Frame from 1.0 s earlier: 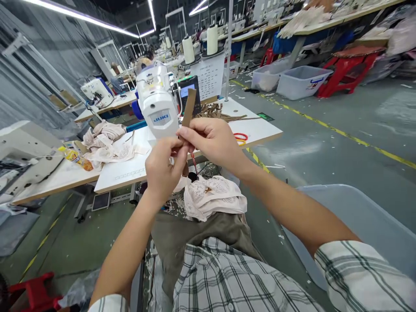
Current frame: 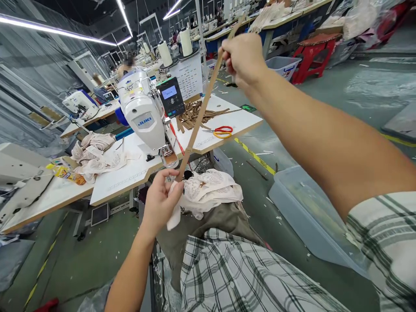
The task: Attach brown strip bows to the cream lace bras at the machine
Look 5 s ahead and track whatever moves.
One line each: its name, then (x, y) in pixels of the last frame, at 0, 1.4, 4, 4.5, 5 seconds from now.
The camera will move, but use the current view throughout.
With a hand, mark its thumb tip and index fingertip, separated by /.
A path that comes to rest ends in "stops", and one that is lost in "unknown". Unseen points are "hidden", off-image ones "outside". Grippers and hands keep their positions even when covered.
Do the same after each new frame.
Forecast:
brown fabric strip: (203, 106) (190, 123) hidden hidden hidden
cream lace bra: (207, 191) (207, 191) (223, 182) (199, 185) (193, 185)
left hand: (181, 178)/(176, 172) (188, 176)/(182, 180) (208, 150)/(209, 151) (190, 176)/(188, 178) (185, 170)/(186, 180)
right hand: (218, 52)/(213, 58) (193, 87)/(192, 91) (215, 141)/(224, 140) (189, 160)/(193, 178) (183, 166)/(186, 172)

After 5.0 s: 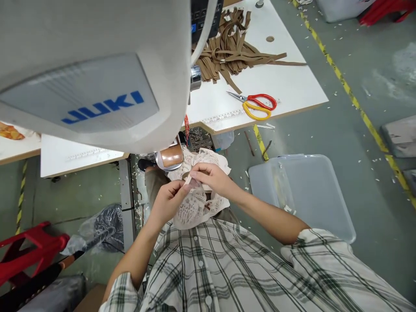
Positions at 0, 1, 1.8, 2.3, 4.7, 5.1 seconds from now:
brown fabric strip: hidden (197, 178) (209, 174) (179, 150) hidden hidden
cream lace bra: (197, 199) (203, 216) (203, 202) (189, 182) (179, 183) (184, 184)
left hand: (191, 184)/(189, 194) (202, 192)/(202, 203) (215, 224)/(225, 218) (168, 168)/(167, 155) (167, 159)/(176, 153) (167, 162)/(173, 156)
right hand: (188, 174)/(190, 180) (202, 179)/(200, 170) (222, 172)/(217, 172) (176, 137)/(183, 137) unknown

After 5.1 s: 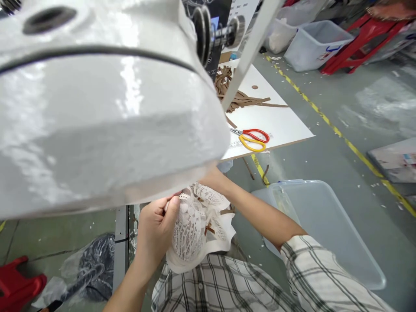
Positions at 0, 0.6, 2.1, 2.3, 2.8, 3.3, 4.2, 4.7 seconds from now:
cream lace bra: (197, 227) (195, 223) (200, 237) stops
left hand: (177, 198)/(182, 190) (169, 203)/(174, 194) (156, 243)/(156, 232) (161, 248)/(162, 237) outside/(116, 301) unknown

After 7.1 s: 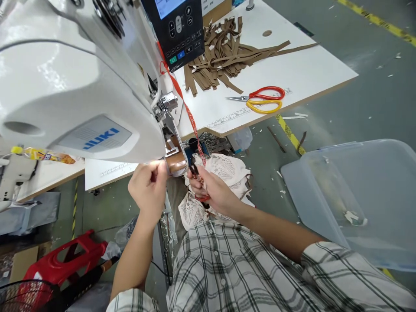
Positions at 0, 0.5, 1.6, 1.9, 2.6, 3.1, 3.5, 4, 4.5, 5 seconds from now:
thread snips on a red cord: (195, 172) (201, 172) (212, 181) (241, 164) (202, 169) (242, 160) hidden hidden hidden hidden
left hand: (162, 166)/(164, 170) (161, 157)/(158, 170) (182, 182)/(185, 174) (175, 167)/(176, 167) (178, 167)/(181, 173) (169, 159)/(171, 173) (169, 158)/(171, 172) (169, 158)/(171, 174) (169, 157)/(172, 171) (169, 154)/(168, 159)
right hand: (195, 165)/(189, 180) (190, 173)/(195, 179) (204, 193)/(211, 194) (231, 151)/(228, 162) (201, 160)/(196, 173) (235, 162)/(239, 152) (233, 164)/(235, 154) (230, 164)/(232, 155) (230, 164)/(231, 156) (182, 151)/(173, 150)

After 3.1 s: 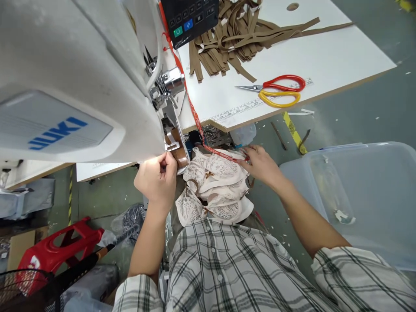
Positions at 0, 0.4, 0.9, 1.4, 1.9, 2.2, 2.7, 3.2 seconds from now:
left hand: (166, 155)/(169, 172) (167, 154)/(169, 171) (167, 154)/(168, 174) (167, 154)/(170, 169) (167, 149)/(166, 155) (167, 151)/(165, 155) (168, 180)/(168, 168) (170, 198)/(171, 191)
right hand: (238, 159)/(243, 149) (236, 161)/(238, 150) (233, 161)/(235, 152) (232, 161)/(233, 152) (184, 148)/(172, 145) (176, 147)/(169, 152) (175, 142)/(174, 151) (175, 148)/(176, 133)

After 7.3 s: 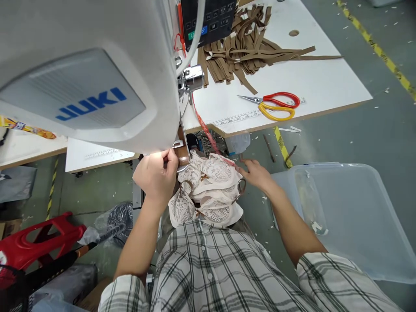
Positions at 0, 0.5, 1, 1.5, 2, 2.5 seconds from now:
left hand: (166, 149)/(168, 163) (168, 150)/(169, 167) (169, 148)/(169, 161) (171, 148)/(167, 151) (172, 151)/(172, 156) (171, 176)/(175, 166)
right hand: (238, 168)/(239, 162) (236, 167)/(237, 161) (236, 160)/(236, 158) (180, 144)/(169, 146) (175, 140)/(176, 147) (191, 129)/(187, 133)

